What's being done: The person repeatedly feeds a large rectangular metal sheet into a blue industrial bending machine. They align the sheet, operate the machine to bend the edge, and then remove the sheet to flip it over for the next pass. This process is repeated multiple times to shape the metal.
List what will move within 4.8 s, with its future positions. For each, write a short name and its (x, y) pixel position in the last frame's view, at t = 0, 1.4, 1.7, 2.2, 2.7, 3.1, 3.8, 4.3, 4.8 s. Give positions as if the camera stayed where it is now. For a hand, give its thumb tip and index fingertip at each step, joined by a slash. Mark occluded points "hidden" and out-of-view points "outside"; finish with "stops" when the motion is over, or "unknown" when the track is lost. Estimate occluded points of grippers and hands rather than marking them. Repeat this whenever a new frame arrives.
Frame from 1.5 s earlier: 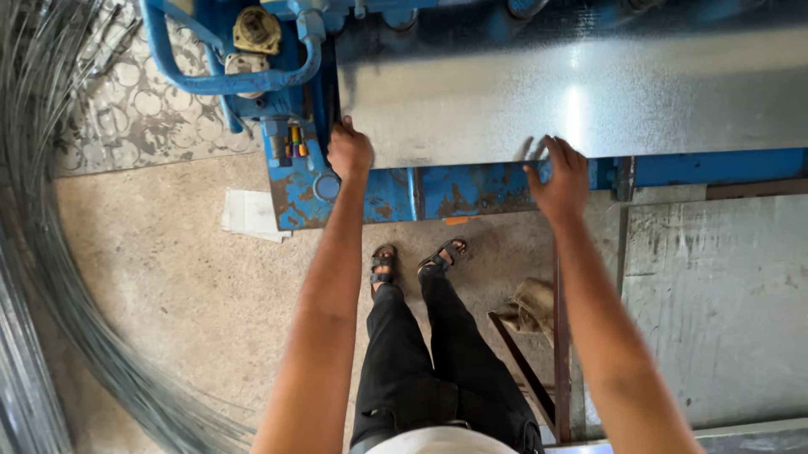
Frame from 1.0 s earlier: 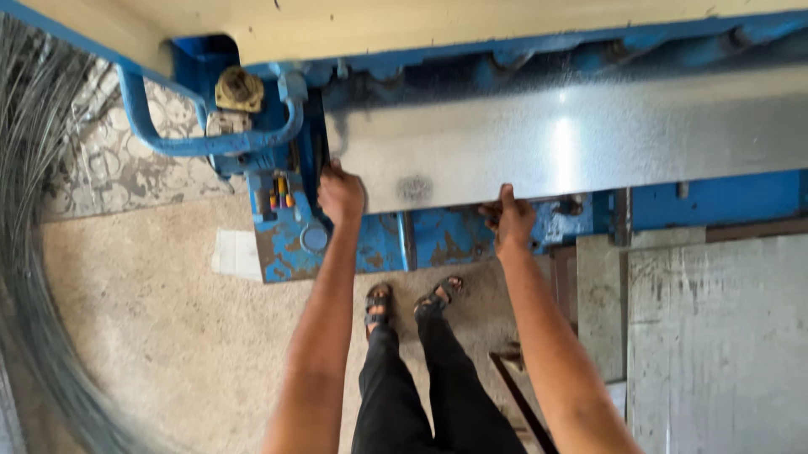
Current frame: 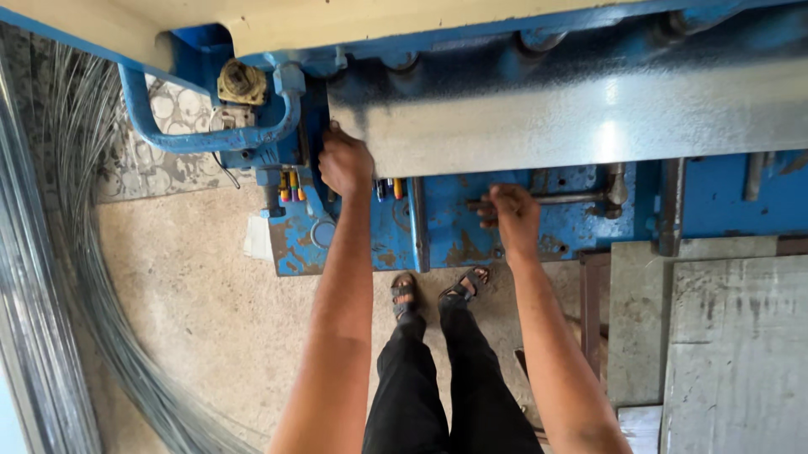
long shiny metal sheet: (574, 116) (528, 111) (536, 113) (548, 117) (546, 123) (544, 126) (536, 130) (535, 130) (537, 123)
left hand: (336, 122)/(342, 138) (338, 134)/(325, 119) (337, 134)/(326, 122) (339, 131)/(330, 125) (337, 132)/(331, 126) (337, 132)/(331, 127) (340, 133)/(331, 125) (341, 137)/(333, 130) (335, 112)/(339, 105)
right hand: (497, 189)/(492, 189) (488, 165)/(492, 163) (487, 166)/(492, 161) (488, 167)/(490, 166) (487, 169)/(489, 168) (487, 169)/(489, 171) (487, 170)/(489, 169) (479, 175)/(487, 173) (475, 163)/(472, 171)

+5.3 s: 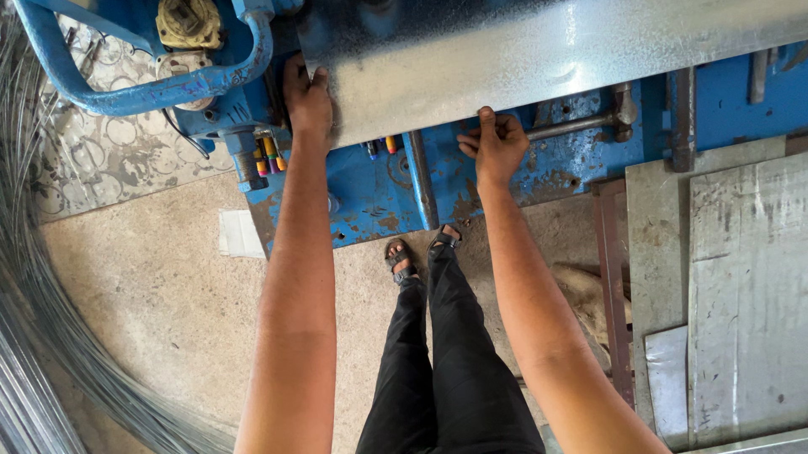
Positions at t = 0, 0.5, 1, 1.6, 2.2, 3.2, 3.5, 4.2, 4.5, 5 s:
long shiny metal sheet: (553, 44) (550, 48) (547, 48) (538, 48) (541, 50) (537, 49) (539, 48) (679, 12) outside outside
left hand: (321, 71)/(315, 58) (319, 68)/(313, 51) (320, 71)/(314, 50) (327, 64)/(305, 70) (326, 64)/(308, 69) (328, 62)/(309, 67) (330, 62)/(309, 67) (322, 72)/(298, 76) (344, 133)/(318, 131) (504, 297)/(486, 284)
right hand: (484, 106)/(483, 123) (486, 106)/(485, 130) (485, 107)/(485, 129) (486, 100)/(489, 124) (486, 101)/(486, 123) (488, 98)/(487, 122) (489, 98)/(489, 122) (482, 109)/(482, 114) (506, 175)/(506, 170) (603, 345)/(596, 334)

